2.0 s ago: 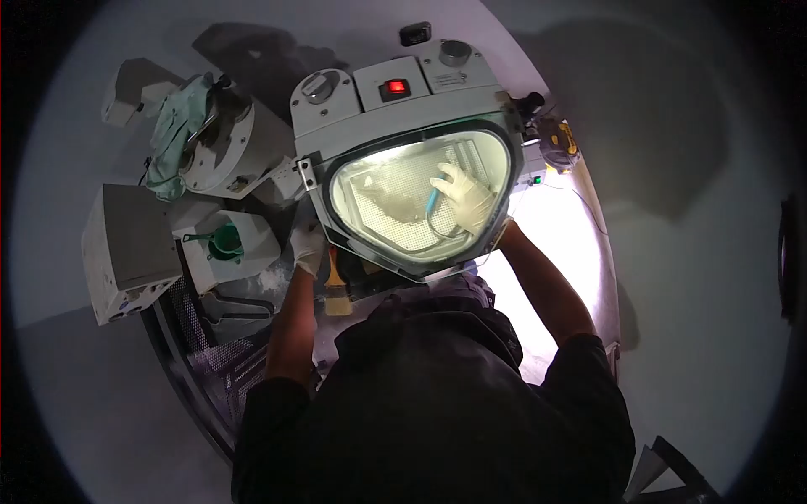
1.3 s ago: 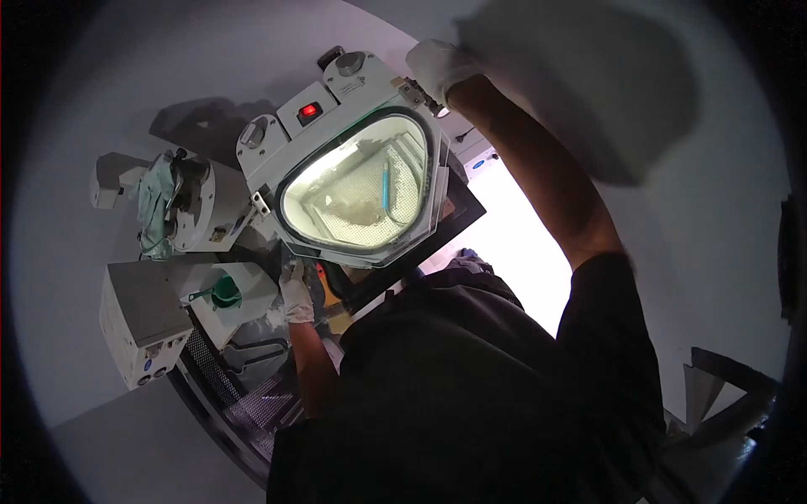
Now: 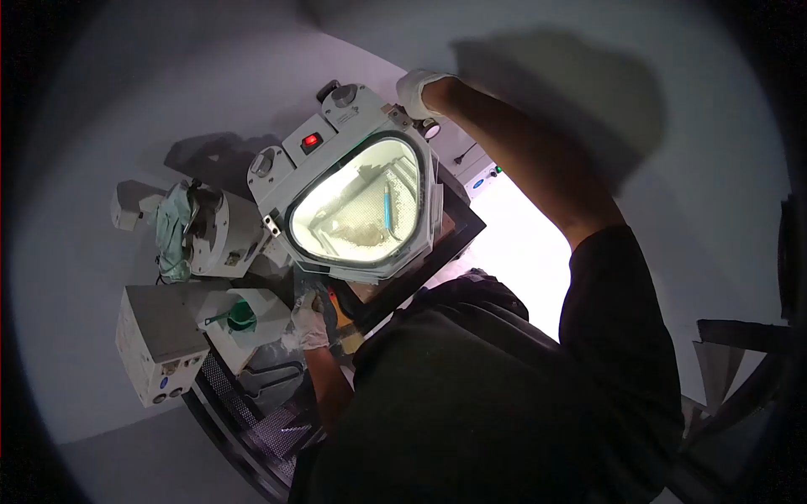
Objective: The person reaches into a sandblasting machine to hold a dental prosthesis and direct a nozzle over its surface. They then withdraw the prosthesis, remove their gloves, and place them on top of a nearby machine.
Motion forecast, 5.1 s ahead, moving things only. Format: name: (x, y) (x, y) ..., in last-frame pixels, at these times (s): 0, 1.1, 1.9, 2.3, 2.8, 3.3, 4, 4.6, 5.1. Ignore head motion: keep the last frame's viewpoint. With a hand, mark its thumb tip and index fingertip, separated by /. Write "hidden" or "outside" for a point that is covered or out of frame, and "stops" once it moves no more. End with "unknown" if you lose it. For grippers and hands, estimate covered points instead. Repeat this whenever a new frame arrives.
left hand: (310, 292)/(311, 292) (357, 284)/(356, 280) (377, 270)/(360, 250) (383, 246)/(373, 237) (379, 238)/(377, 235) (382, 228)/(379, 228) (379, 224)/(377, 220) (370, 219)/(374, 218) (371, 222)/(377, 222)
right hand: (417, 108)/(416, 102) (410, 108)/(407, 100) (412, 110)/(412, 106) (451, 140)/(451, 138) (415, 223)/(410, 217) (381, 224)/(380, 227) (381, 220)/(377, 220) (376, 214)/(372, 212) (377, 219)/(371, 214)

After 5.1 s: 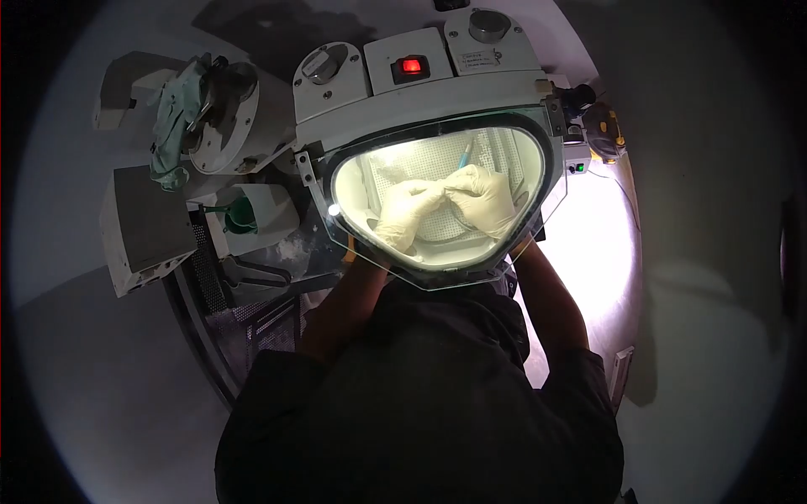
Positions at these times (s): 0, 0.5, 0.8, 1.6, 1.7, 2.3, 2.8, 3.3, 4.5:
blue pen-shaped sandblasting nozzle: (464, 160) (458, 175) (445, 176) (470, 194) stops
right hand: (448, 193)/(443, 184) (469, 164)/(468, 155) (461, 159)/(465, 152) (455, 187)/(456, 178) (459, 191)/(455, 174) (459, 187)/(460, 178) (457, 187)/(458, 175) stops

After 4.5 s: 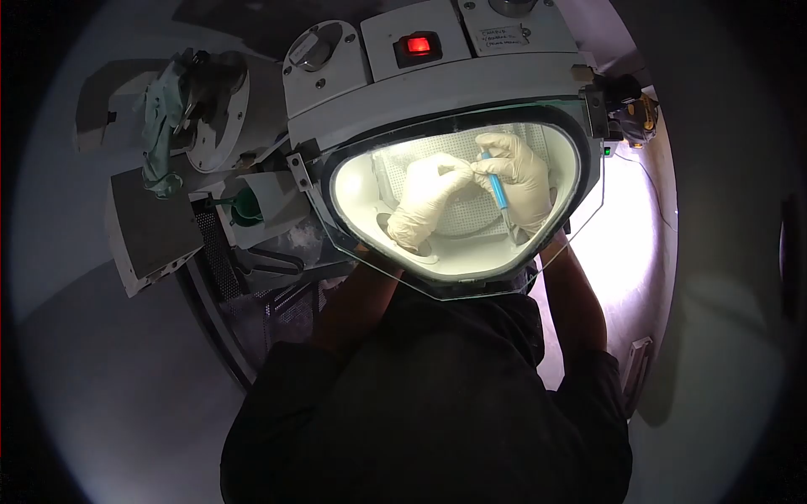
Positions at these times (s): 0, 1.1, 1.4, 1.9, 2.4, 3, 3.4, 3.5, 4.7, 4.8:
blue pen-shaped sandblasting nozzle: (496, 185) (497, 186) (494, 185) (494, 183) (490, 183) (493, 169) (474, 162) (474, 165) (464, 172) (463, 173)
small whitish dental prosthesis: (472, 166) (473, 176) (471, 173) (470, 173) (465, 173) (440, 151) stops
left hand: (467, 171)/(468, 173) (465, 184)/(471, 175) (463, 181)/(467, 173) (464, 180)/(464, 172) (459, 178)/(456, 168) (425, 151)/(432, 146) (426, 149)/(437, 145) (426, 148)/(441, 143) (429, 146)/(450, 138) (428, 148)/(448, 138)
right hand: (473, 178)/(472, 164) (471, 181)/(480, 167) (470, 181)/(479, 167) (473, 180)/(477, 166) (471, 182)/(473, 169) (477, 165)/(473, 150) (472, 168)/(467, 153) (471, 168)/(466, 153) (466, 170)/(459, 150) (466, 170)/(459, 150)

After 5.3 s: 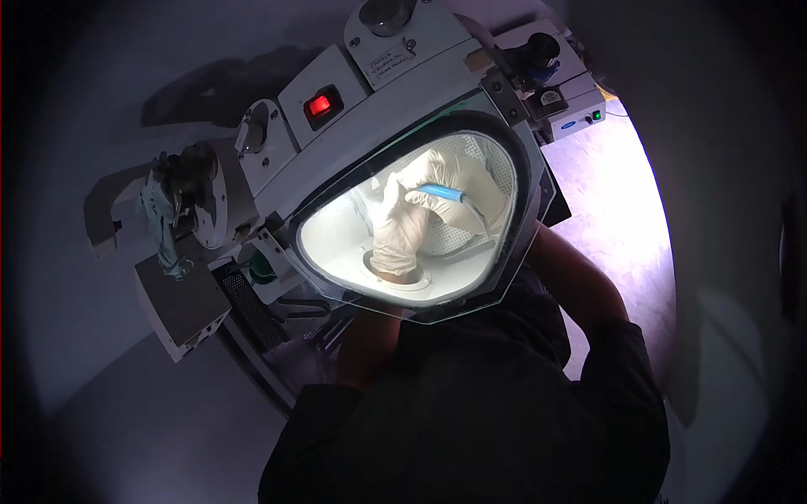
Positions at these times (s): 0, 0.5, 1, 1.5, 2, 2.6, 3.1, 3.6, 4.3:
blue pen-shaped sandblasting nozzle: (440, 192) (459, 184) (434, 194) (434, 194) (434, 194) (434, 194) (434, 194) (432, 205) (445, 169)
small whitish dental prosthesis: (398, 181) (385, 174) (393, 178) (392, 178) (393, 177) (392, 182) (384, 188) (384, 193) (395, 185)
left hand: (390, 183)/(405, 167) (376, 182)/(379, 176) (384, 188)/(386, 178) (379, 186)/(384, 175) (382, 185)/(384, 175) (380, 188)/(381, 179) (376, 193)/(376, 185) (373, 196)/(379, 191) (383, 192)/(391, 185)
right hand: (430, 189)/(417, 171) (437, 182)/(424, 163) (503, 216)/(489, 204) (535, 50)/(521, 18) (517, 47)/(515, 29) (540, 176)/(533, 168) (473, 204)/(462, 193) (436, 185)/(426, 181) (434, 201)/(422, 172)

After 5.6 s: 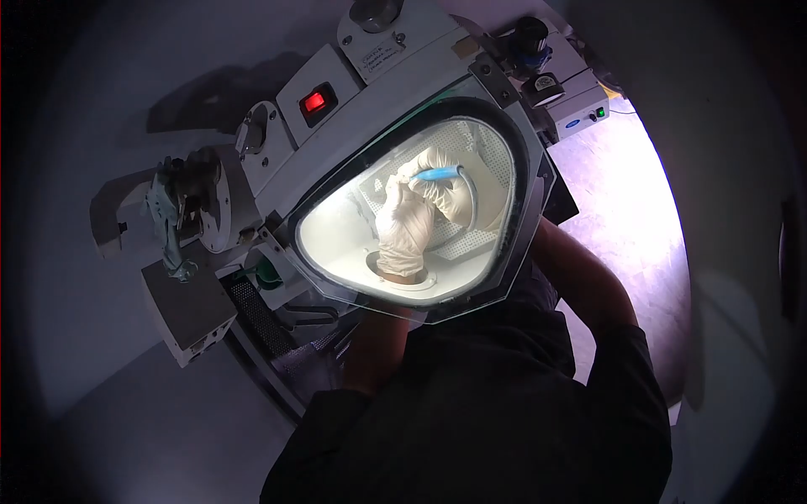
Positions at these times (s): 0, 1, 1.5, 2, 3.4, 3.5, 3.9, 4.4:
blue pen-shaped sandblasting nozzle: (435, 174) (441, 191) (445, 192) (442, 194) (448, 187) (449, 187) (450, 176) (449, 180)
left hand: (385, 183)/(400, 168) (388, 185)/(401, 173) (389, 185)/(404, 171) (396, 186)/(408, 171) (401, 182)/(413, 167) (402, 180)/(414, 167) stops

